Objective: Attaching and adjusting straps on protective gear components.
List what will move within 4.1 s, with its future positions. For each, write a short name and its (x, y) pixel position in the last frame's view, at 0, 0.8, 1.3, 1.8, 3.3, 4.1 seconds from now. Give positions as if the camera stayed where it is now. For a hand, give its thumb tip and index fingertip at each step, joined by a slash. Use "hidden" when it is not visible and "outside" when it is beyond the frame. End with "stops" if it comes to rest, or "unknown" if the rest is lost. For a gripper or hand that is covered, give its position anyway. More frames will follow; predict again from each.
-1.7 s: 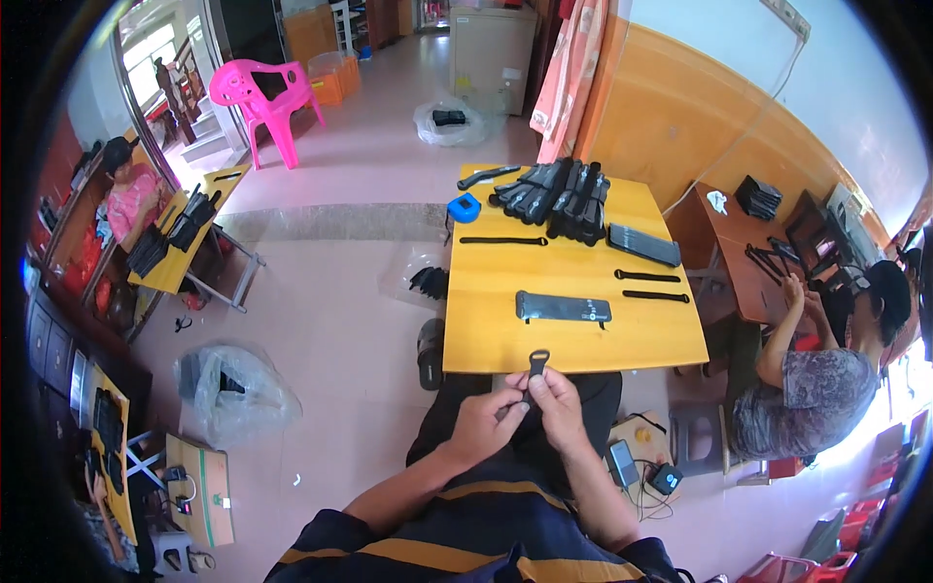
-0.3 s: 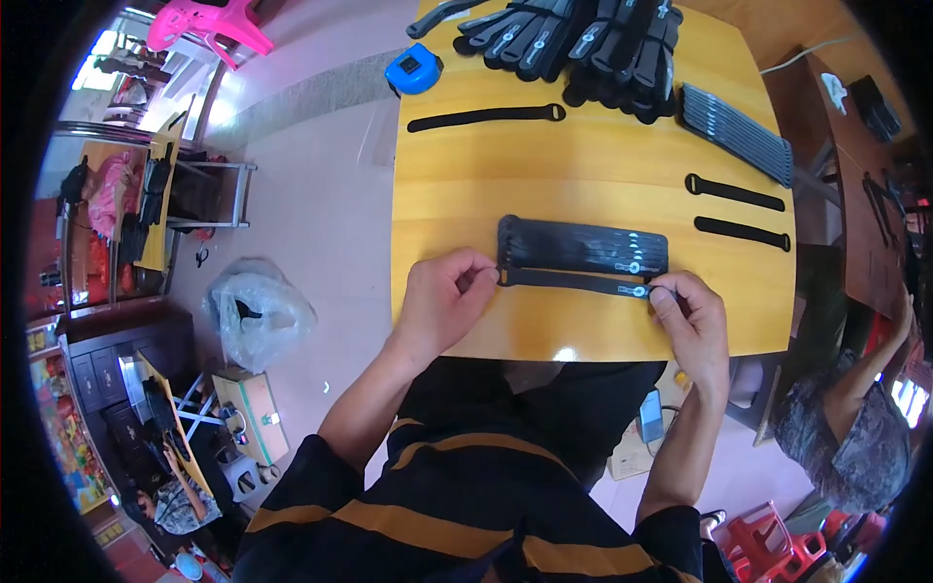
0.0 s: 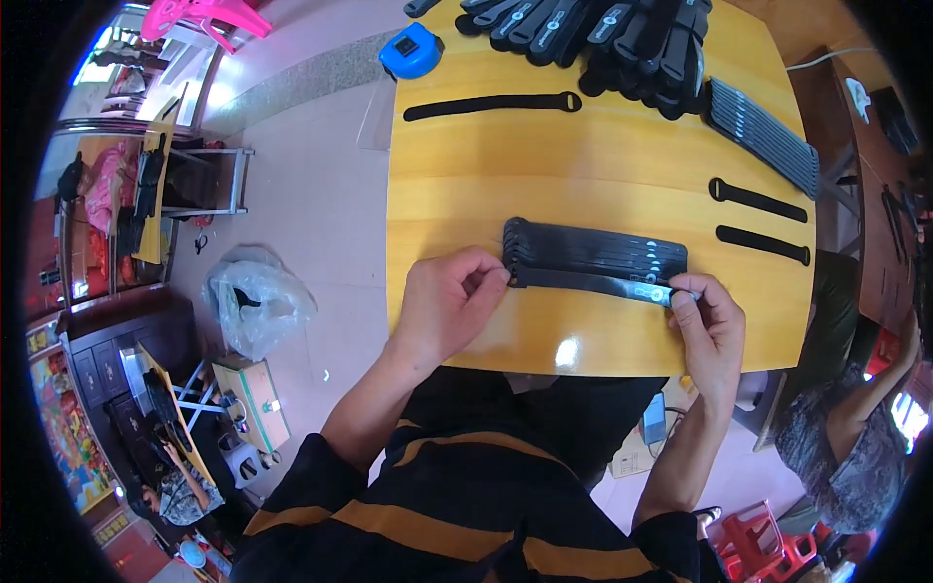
right hand: (676, 295)/(672, 288) (675, 294)/(673, 288) (675, 293)/(673, 289) (672, 292)/(671, 287) (665, 278)/(670, 283) (675, 283)/(700, 284)

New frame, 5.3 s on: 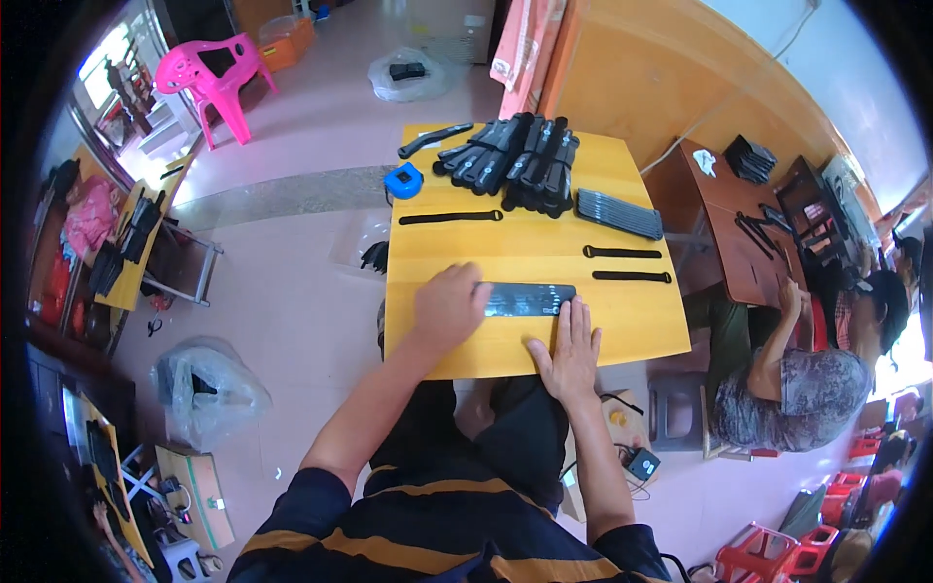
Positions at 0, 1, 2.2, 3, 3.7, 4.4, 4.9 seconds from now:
black hook-and-loop strap with buckle and white logo: (450, 217) (450, 217) (450, 218) (531, 319) (493, 360) (522, 324) (523, 313)
left hand: (486, 290)/(478, 281) (503, 270)/(496, 245) (465, 240)/(454, 209) (511, 333)/(510, 326) (477, 351)/(478, 350) (460, 329)/(457, 337) (461, 326)/(453, 332)
right hand: (528, 341)/(570, 305) (531, 337)/(572, 304) (565, 329)/(595, 300) (545, 314)/(534, 301) (510, 368)/(513, 370) (571, 326)/(574, 327) (581, 314)/(578, 317)

